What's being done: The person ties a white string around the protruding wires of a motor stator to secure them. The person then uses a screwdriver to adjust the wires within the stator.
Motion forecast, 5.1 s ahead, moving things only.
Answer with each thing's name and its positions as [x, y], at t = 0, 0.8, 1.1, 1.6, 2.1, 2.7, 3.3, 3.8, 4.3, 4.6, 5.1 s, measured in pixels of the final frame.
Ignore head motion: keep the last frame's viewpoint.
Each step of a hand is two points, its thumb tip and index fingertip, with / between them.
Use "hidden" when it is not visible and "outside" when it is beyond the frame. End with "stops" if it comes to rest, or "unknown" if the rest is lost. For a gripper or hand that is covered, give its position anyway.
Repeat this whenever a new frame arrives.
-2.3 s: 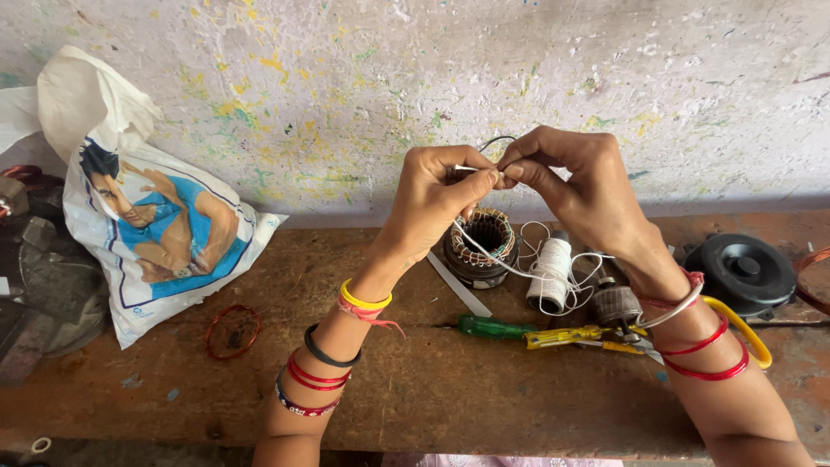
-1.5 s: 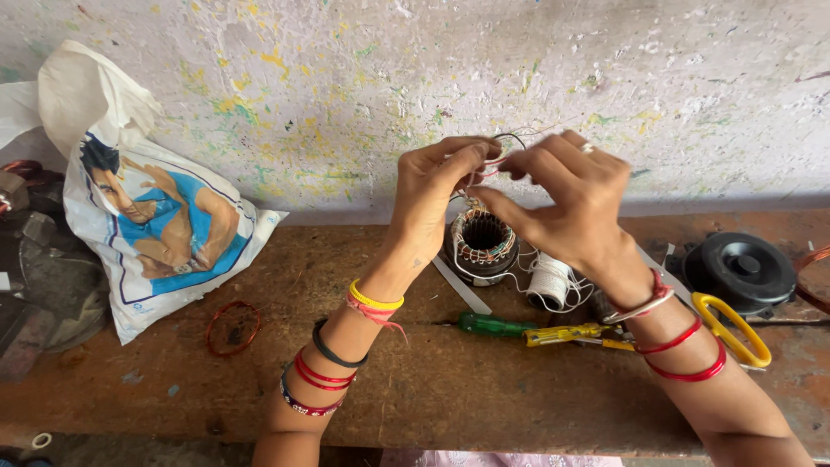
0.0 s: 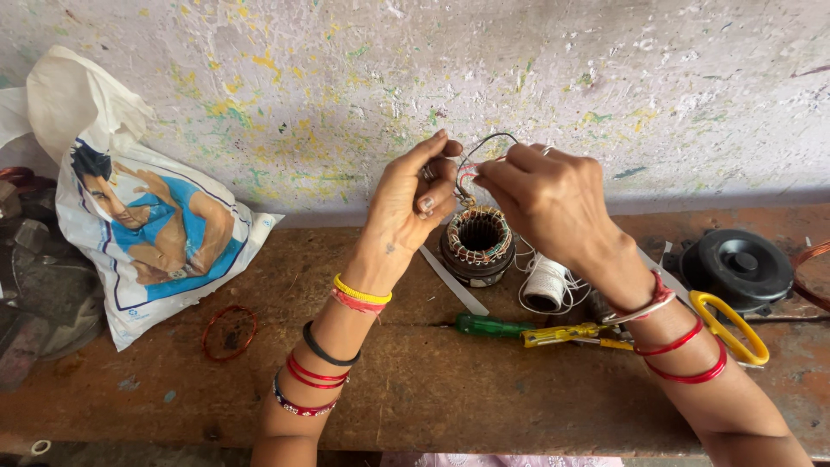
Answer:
white string: [469, 173] [485, 166] [482, 185] [481, 183] [510, 165] [476, 149] [486, 157] [498, 162] [499, 155] [510, 145] [511, 143]
bundle of stator lead wires: [477, 161] [492, 159] [490, 153] [492, 153] [487, 148] [486, 143] [489, 150] [488, 153] [484, 160] [487, 160] [491, 159]
left hand: [438, 138]/[450, 153] [469, 146]/[487, 178] [468, 146]/[480, 185] [474, 148]/[485, 176] [490, 155]/[481, 183] [486, 162]/[474, 136] [483, 161]/[480, 135] [482, 164]/[469, 128] [473, 165]/[458, 140] [467, 169]/[458, 143] [468, 172]/[456, 151]
right hand: [481, 181]/[488, 175] [486, 179]/[486, 156] [489, 181]/[484, 175] [493, 189]/[483, 172] [489, 169]/[499, 161] [494, 166]/[495, 151] [495, 166]/[502, 151] [498, 166]/[504, 153] [507, 154]/[512, 137] [524, 135]/[533, 124] [542, 122]/[553, 118]

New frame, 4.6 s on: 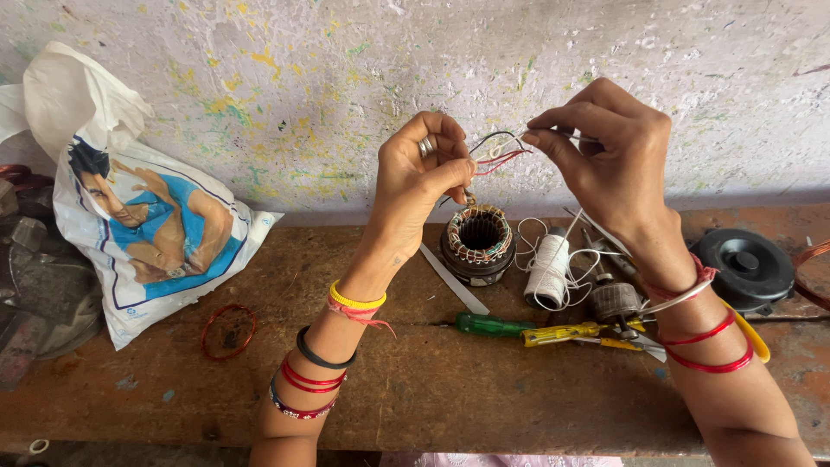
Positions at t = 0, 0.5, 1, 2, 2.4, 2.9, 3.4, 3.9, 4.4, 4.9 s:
white string: [514, 143] [515, 141] [522, 149] [524, 142] [524, 145] [505, 169] [509, 154] [507, 155] [517, 152] [505, 158]
left hand: [470, 167]/[460, 140] [471, 170]/[459, 149] [481, 183]/[487, 152] [502, 174]/[509, 171] [494, 163]/[502, 165] [490, 166]/[495, 156] [486, 158]/[488, 155] [484, 158]/[484, 150] [483, 159]/[487, 158] [486, 162]/[492, 163]
right hand: [527, 133]/[537, 122] [546, 120]/[557, 116] [540, 127]/[551, 119] [543, 119]/[553, 117] [555, 111]/[567, 105] [503, 179]/[496, 125] [519, 152]/[514, 122] [503, 170]/[505, 139] [509, 155]/[520, 139] [514, 150]/[517, 141]

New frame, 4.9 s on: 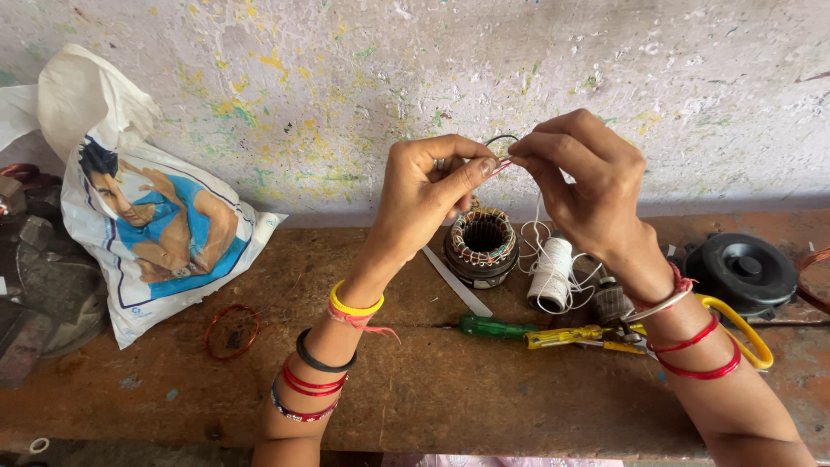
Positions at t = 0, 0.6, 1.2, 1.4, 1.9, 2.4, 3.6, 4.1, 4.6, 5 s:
white string: [508, 161] [502, 166] [525, 190] [522, 185] [503, 175] [499, 165] [501, 171] [512, 158] [498, 163] [501, 163]
left hand: [489, 165]/[495, 166] [488, 170]/[495, 176] [495, 176]/[504, 165] [484, 168]/[492, 163] [487, 163]/[485, 156] [488, 165]/[491, 166] [481, 162]/[481, 155] [478, 157]/[479, 151] [488, 164]/[489, 158] [492, 163]/[490, 159]
right hand: [518, 153]/[521, 144] [512, 165]/[512, 154] [527, 165]/[520, 181] [524, 157]/[511, 182] [489, 190]/[494, 118] [511, 161]/[514, 151] [517, 169]/[510, 103] [504, 165]/[512, 145] [507, 167]/[508, 146] [513, 164]/[511, 151]

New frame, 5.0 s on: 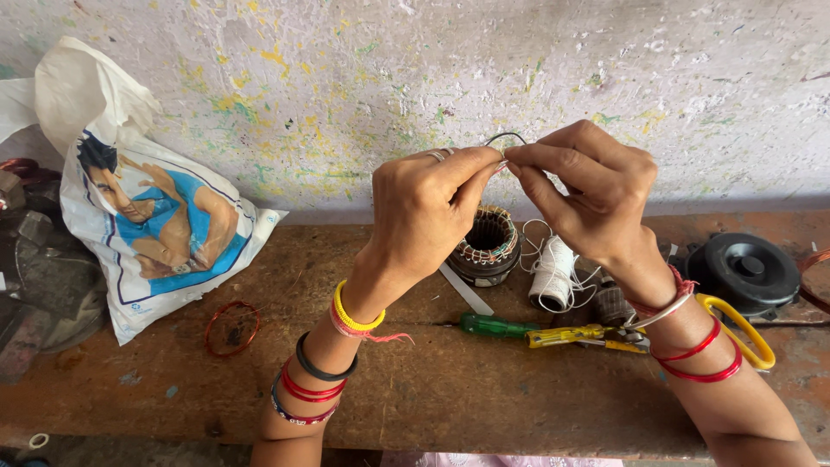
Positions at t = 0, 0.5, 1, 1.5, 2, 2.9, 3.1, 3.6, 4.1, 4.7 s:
white string: [506, 162] [519, 165] [524, 163] [515, 167] [530, 167] [533, 126] [494, 191] [478, 216] [469, 223] [459, 215]
left hand: [497, 161]/[495, 157] [494, 162]/[497, 154] [491, 162]/[497, 154] [489, 164]/[498, 157] [489, 165]/[497, 158] [498, 173]/[502, 164] [488, 164]/[503, 154] [481, 157]/[488, 158] [483, 174]/[488, 184] [462, 161]/[463, 165]
right hand: [518, 163]/[516, 149] [519, 163]/[521, 152] [522, 162]/[520, 154] [518, 167]/[520, 154] [517, 162]/[522, 159] [539, 130]/[544, 127] [505, 161]/[513, 156] [527, 144]/[523, 123] [522, 137]/[521, 125] [529, 153]/[536, 143]

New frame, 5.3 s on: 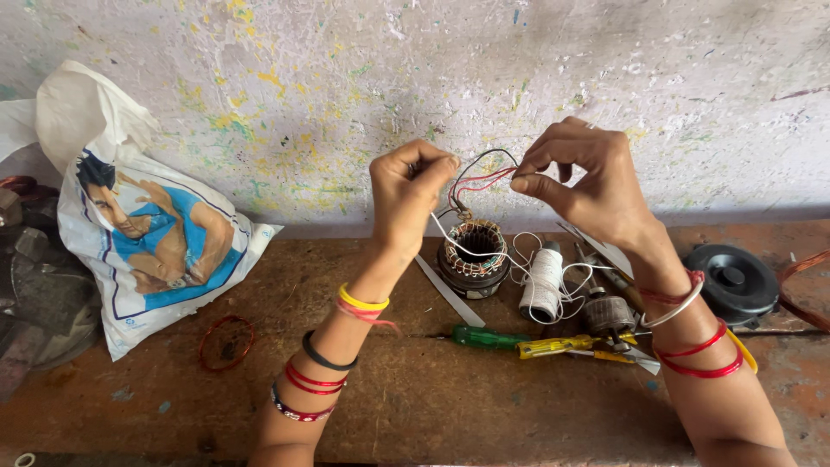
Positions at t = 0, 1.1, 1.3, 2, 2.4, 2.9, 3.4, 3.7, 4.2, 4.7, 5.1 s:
white string: [445, 233] [438, 244] [438, 246] [463, 224] [463, 246] [430, 252] [430, 252] [451, 235] [459, 263] stops
left hand: [454, 158]/[456, 167] [457, 178]/[457, 183] [460, 179]/[460, 184] [467, 182]/[465, 176] [476, 182]/[474, 172] [465, 177]/[469, 176] [464, 179]/[466, 179] [459, 167]/[457, 160] [484, 214]/[475, 145] [479, 192]/[480, 199] [476, 173]/[480, 172]
right hand: [513, 180]/[522, 176] [500, 172]/[516, 147] [482, 178]/[500, 141] [493, 183]/[498, 177] [533, 158]/[526, 138] [557, 141]/[553, 124] [509, 163]/[515, 155] [501, 182]/[506, 191] [522, 175]/[526, 191] [497, 193]/[505, 175] [509, 164]/[528, 194]

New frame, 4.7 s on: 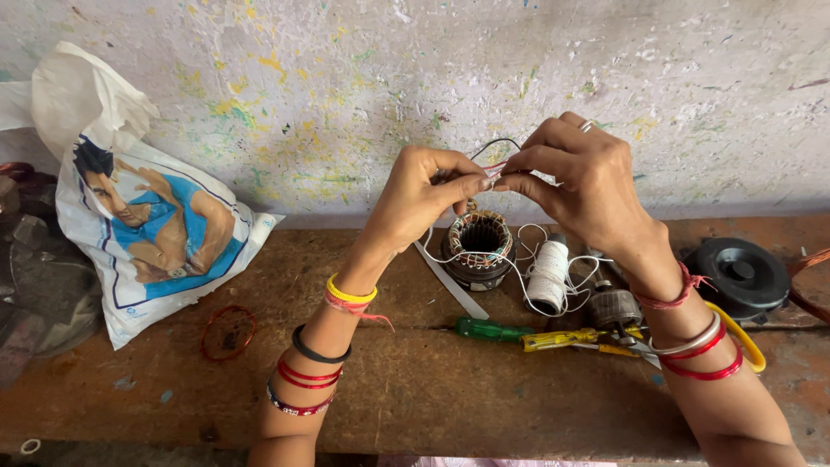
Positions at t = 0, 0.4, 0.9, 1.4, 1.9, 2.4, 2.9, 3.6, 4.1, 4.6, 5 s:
left hand: [483, 183]/[484, 190] [481, 164]/[485, 162] [474, 168]/[476, 172] [478, 163]/[480, 157] [475, 160]/[477, 166] [479, 163]/[480, 173] [479, 166]/[484, 179] [490, 171]/[498, 167] [488, 178]/[490, 182] [482, 170]/[488, 166] [485, 169]/[489, 170]
right hand: [502, 184]/[511, 165] [514, 154]/[534, 185] [543, 139]/[544, 114] [523, 148]/[529, 169] [549, 124]/[552, 105] [529, 146]/[534, 133] [530, 160]/[550, 159] [523, 157]/[531, 157] [503, 167]/[511, 167] [527, 148]/[520, 137] [505, 166]/[512, 160]

